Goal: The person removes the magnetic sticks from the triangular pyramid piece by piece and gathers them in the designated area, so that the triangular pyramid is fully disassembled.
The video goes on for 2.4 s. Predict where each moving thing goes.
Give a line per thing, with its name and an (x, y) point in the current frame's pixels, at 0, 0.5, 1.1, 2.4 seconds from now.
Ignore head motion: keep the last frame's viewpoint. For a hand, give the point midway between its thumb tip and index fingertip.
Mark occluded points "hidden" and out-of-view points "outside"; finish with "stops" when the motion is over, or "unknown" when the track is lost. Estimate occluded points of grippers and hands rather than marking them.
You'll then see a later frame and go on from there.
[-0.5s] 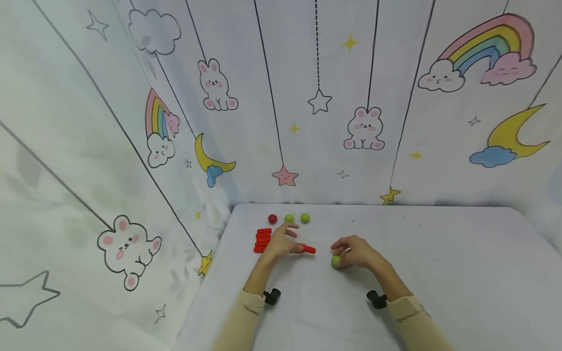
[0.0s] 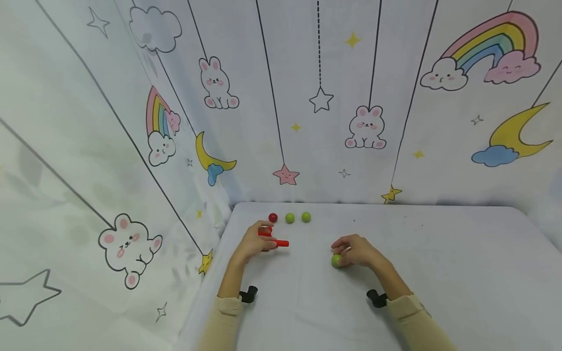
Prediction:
red magnetic stick: (281, 243) (262, 249) stops
left hand: (276, 235) (255, 241) (255, 245) (257, 239)

